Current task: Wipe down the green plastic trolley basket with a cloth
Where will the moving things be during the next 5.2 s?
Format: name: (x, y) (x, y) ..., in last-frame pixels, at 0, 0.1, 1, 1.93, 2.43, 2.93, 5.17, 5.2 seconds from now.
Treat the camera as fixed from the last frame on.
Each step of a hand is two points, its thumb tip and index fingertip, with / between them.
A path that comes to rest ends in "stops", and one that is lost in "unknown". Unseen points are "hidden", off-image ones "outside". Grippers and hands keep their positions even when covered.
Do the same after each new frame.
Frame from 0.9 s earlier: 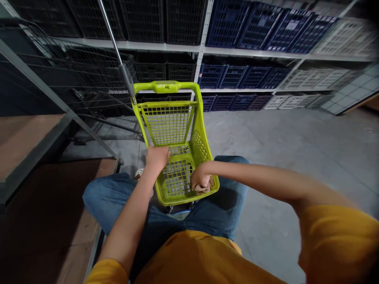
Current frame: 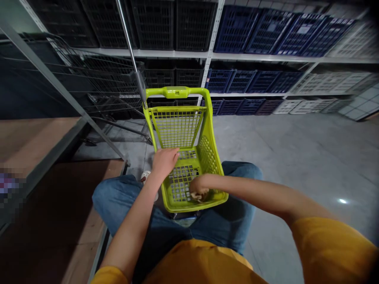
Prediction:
small beige cloth: hidden (187, 176) (164, 154) (178, 150) (185, 148) (164, 158) (169, 167) (170, 169)
left hand: (179, 153)/(180, 149) (175, 149)/(179, 145) (158, 146)/(155, 137) stops

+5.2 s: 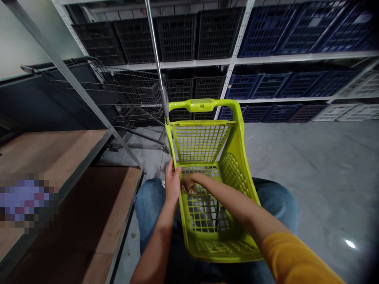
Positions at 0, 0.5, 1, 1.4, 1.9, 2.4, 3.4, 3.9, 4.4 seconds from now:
small beige cloth: (188, 188) (185, 189) (186, 190) (192, 179) (202, 167) (184, 167) (188, 174) (194, 176) (199, 174)
right hand: (184, 191)/(182, 188) (189, 192)/(183, 189) (189, 194)/(186, 191) (195, 183)/(192, 178) (205, 170)/(200, 167) (185, 171)/(181, 169) (191, 175)/(188, 173) (196, 180)/(191, 178) (201, 182)/(196, 179)

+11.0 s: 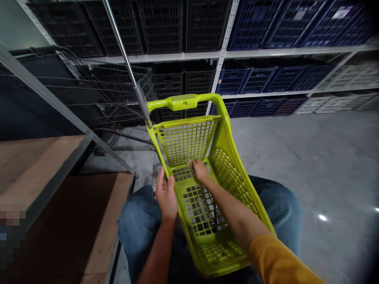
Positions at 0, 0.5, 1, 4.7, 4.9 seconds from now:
green plastic shopping trolley: (199, 174) (203, 171) (204, 172) (197, 198) (194, 199)
small beige cloth: (193, 163) (172, 168) hidden (199, 192) (190, 174)
left hand: (170, 176)/(163, 167) (173, 175)/(166, 165) (174, 174)/(167, 165) (199, 199)/(192, 194) (166, 185)/(163, 167)
right hand: (195, 167)/(193, 165) (173, 170)/(171, 167) unknown

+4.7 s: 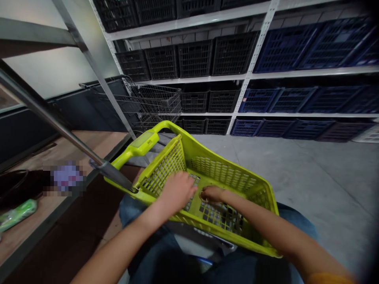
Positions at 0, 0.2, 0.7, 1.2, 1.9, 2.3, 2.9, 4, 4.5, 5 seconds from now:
green plastic shopping trolley: (195, 189) (193, 190) (190, 189) (187, 186) (189, 184) (188, 184) (186, 181) (189, 178) (187, 178) (185, 177)
small beige cloth: (204, 196) (198, 176) (192, 148) (195, 167) (191, 162) (195, 164) (208, 172) (230, 168) (200, 153) (235, 177)
left hand: (197, 190)/(193, 186) (174, 175)/(175, 161) (174, 179)/(174, 163) (175, 178)/(174, 163) (176, 176)/(175, 163) stops
right hand: (208, 198)/(204, 197) (204, 181)/(199, 179) (197, 152)/(191, 148) (196, 170)/(196, 169) (192, 166)/(190, 164) (195, 167)/(196, 167) (207, 174)/(209, 175) (233, 170)/(228, 167) (202, 157)/(201, 155) (235, 178)/(233, 177)

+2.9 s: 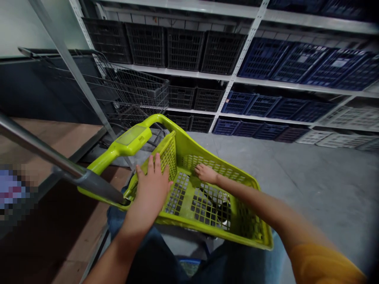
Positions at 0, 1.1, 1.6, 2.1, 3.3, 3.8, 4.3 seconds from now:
small beige cloth: (197, 171) (221, 168) (191, 153) (225, 176) (197, 168) (183, 154) (202, 170)
right hand: (197, 174)/(198, 174) (224, 170)/(219, 167) (194, 156)/(193, 155) (225, 177)/(223, 176) (199, 173)/(199, 173) (184, 157)/(182, 155) (202, 172)/(203, 172)

